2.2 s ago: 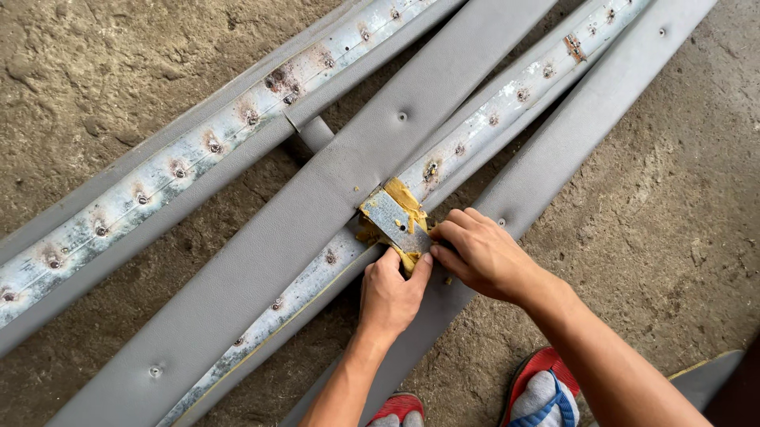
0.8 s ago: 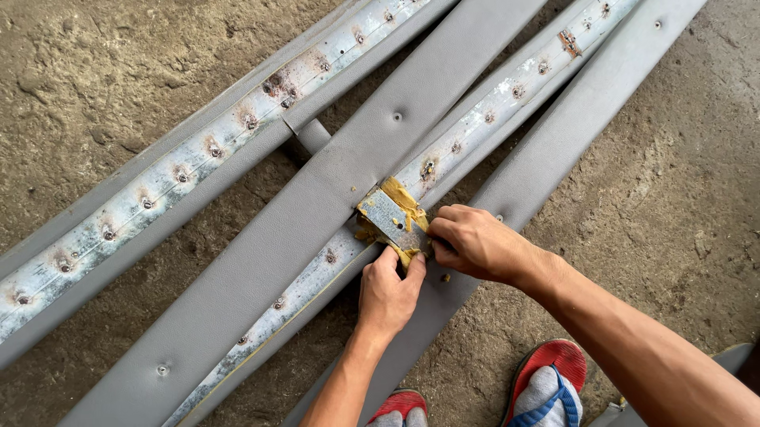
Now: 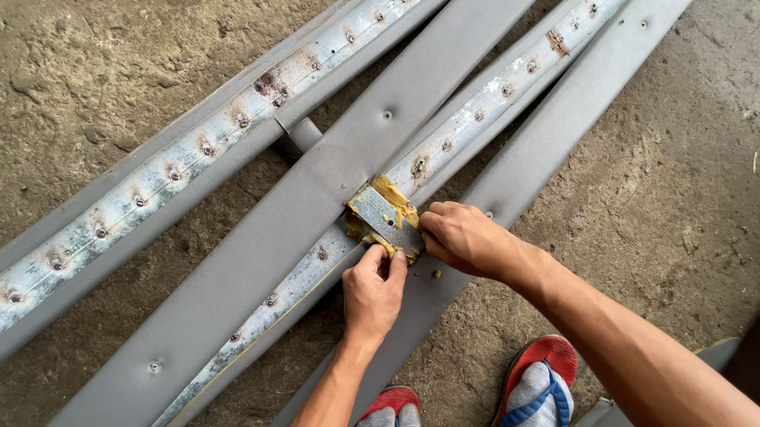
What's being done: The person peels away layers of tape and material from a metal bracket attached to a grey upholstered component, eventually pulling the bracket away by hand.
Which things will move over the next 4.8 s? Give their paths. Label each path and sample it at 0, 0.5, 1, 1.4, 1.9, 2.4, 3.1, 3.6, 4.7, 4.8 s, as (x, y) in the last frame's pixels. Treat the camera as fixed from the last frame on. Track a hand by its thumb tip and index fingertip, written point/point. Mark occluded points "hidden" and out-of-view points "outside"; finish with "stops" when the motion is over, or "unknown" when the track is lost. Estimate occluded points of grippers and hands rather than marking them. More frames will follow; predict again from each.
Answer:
left hand: (403, 251)/(397, 266) (413, 247)/(394, 260) (405, 252)/(398, 263) (416, 249)/(399, 255) (412, 258)/(401, 251) (412, 259)/(398, 258) (401, 251)/(395, 258) (395, 246)/(390, 254) (407, 251)/(401, 259) (404, 255)/(399, 263)
right hand: (428, 240)/(432, 232) (425, 232)/(426, 225) (426, 239)/(429, 227) (424, 252)/(430, 233) (428, 246)/(430, 232) (431, 244)/(434, 233) (416, 252)/(426, 229) (413, 254)/(431, 230) (436, 250)/(429, 230) (432, 248)/(428, 229)

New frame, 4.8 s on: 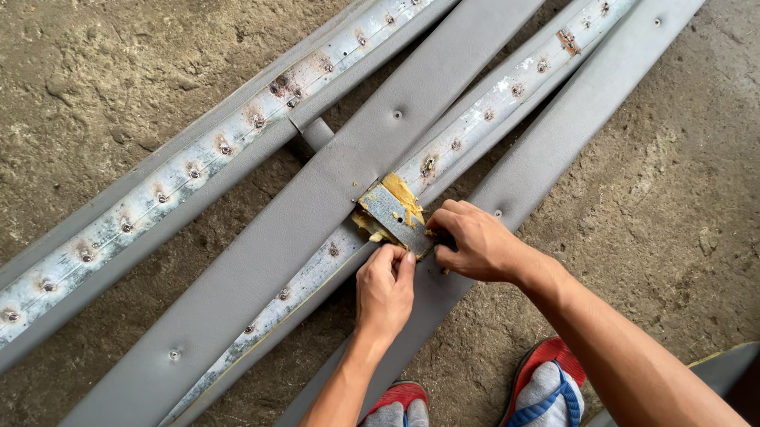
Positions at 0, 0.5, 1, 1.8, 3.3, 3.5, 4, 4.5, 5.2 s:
scrap of yellow foam and grey vinyl: (401, 210) (399, 212) (401, 210) (401, 206) (395, 197) (397, 191) (393, 196) (395, 194) (417, 219)
left hand: (411, 254)/(406, 262) (425, 253)/(407, 263) (413, 256)/(406, 257) (413, 238)/(401, 253) (384, 237)/(394, 224) (380, 247)/(371, 228) (372, 233)/(377, 214) (362, 232)/(363, 212) (369, 230)/(367, 213)
right hand: (438, 247)/(435, 229) (430, 240)/(433, 231) (421, 254)/(434, 231) (423, 226)/(436, 226) (395, 200)/(396, 210) (401, 205)/(409, 215) (397, 205)/(394, 211) (402, 202)/(402, 204) (399, 209)/(396, 216)

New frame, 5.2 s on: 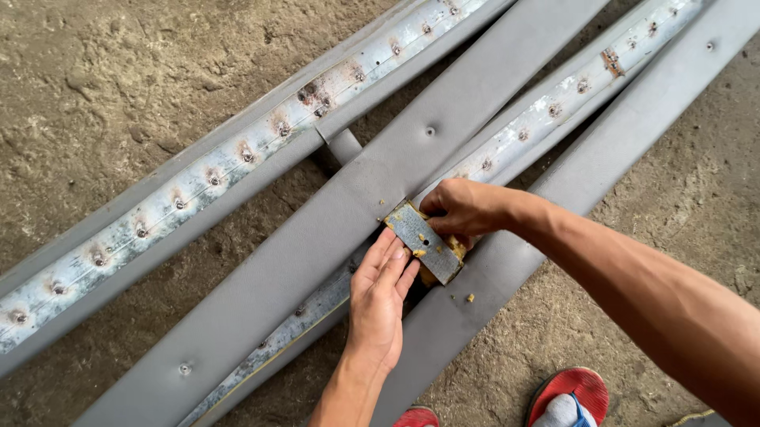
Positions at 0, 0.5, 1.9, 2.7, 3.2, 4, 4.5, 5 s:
grey upholstered frame with metal bracket: (423, 242) (423, 242) (476, 262) (546, 313) (530, 312) (466, 248) (437, 248) (431, 247)
scrap of yellow foam and grey vinyl: (446, 240) (447, 243) (494, 275) (514, 189) (529, 128) (582, 292) stops
left hand: (397, 249)/(393, 228) (389, 244)/(387, 221) (386, 262)/(327, 238) (428, 368)/(374, 331) (424, 384)/(375, 342) (348, 220)/(318, 215) (335, 213)/(310, 211) (329, 207)/(306, 205)
right hand: (427, 227)/(423, 232) (422, 216)/(413, 215) (468, 253)/(472, 262) (491, 249)/(459, 237) (500, 162)/(471, 171) (448, 224)/(433, 223) (421, 209)/(417, 236) (407, 209)/(399, 231)

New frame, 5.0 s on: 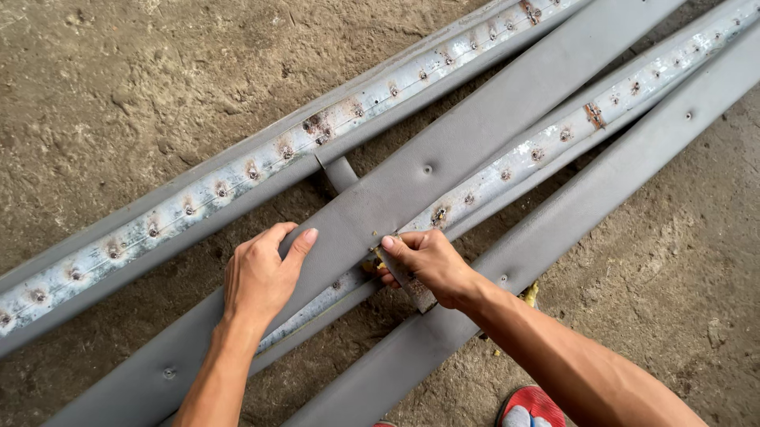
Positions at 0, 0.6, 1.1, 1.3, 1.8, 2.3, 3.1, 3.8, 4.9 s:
left hand: (313, 232)/(295, 228) (306, 237)/(291, 228) (309, 252)/(295, 234) (354, 278)/(355, 270) (387, 263)/(394, 255) (392, 257)/(393, 277) (392, 264)/(396, 273) (409, 292)/(403, 278) (414, 290)/(404, 267)
right hand: (385, 240)/(378, 259) (392, 243)/(397, 250) (406, 232)/(414, 243) (413, 232)/(425, 233) (414, 253)/(410, 247) (401, 251)/(391, 255) (406, 262)/(410, 271) (407, 275)/(418, 274) (417, 279)/(434, 282)

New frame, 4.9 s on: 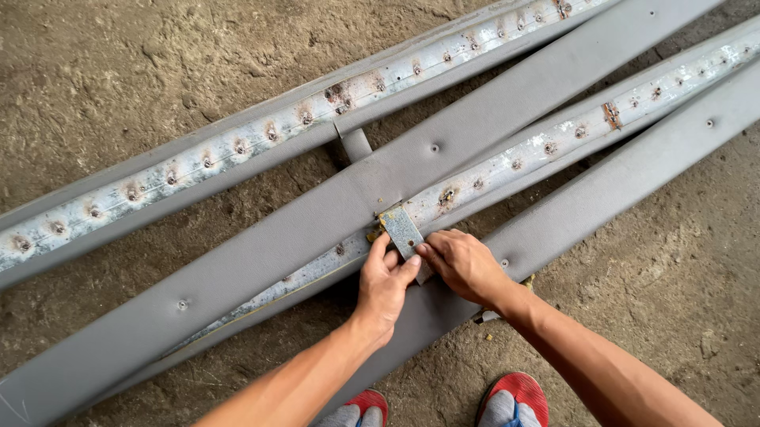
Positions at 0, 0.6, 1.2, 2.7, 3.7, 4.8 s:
left hand: (415, 258)/(408, 237) (412, 256)/(412, 275) (408, 250)/(414, 247) (418, 263)/(420, 258) (420, 272)/(421, 254) (405, 274)/(400, 281)
right hand: (419, 249)/(435, 255) (417, 251)/(415, 242) (418, 251)/(420, 229) (419, 253)/(434, 255) (431, 264)/(434, 257) (434, 258)/(423, 249)

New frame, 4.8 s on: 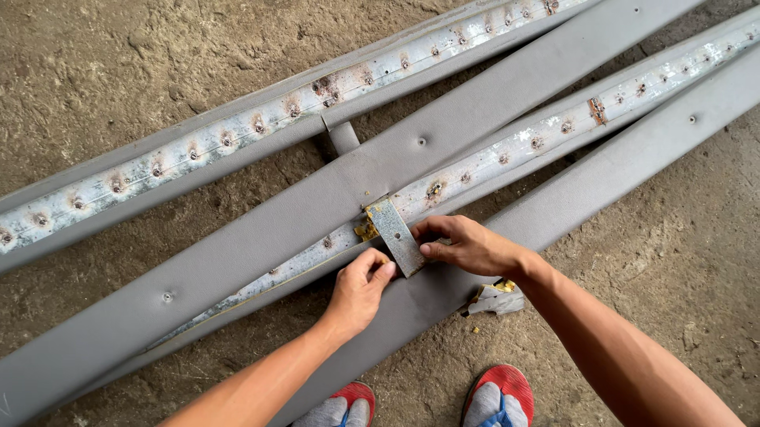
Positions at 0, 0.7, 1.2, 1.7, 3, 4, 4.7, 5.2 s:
left hand: (392, 266)/(387, 274) (401, 261)/(405, 249) (403, 259)/(397, 255) (389, 234)/(397, 234) (402, 260)/(402, 249) (418, 256)/(412, 262) (399, 249)/(409, 247) (405, 261)/(400, 263)
right hand: (419, 249)/(409, 241) (409, 249)/(414, 248) (403, 243)/(410, 244) (409, 241)/(407, 221) (415, 268)/(429, 252) (427, 266)/(422, 246) (432, 230)/(434, 229) (429, 261)/(430, 252)

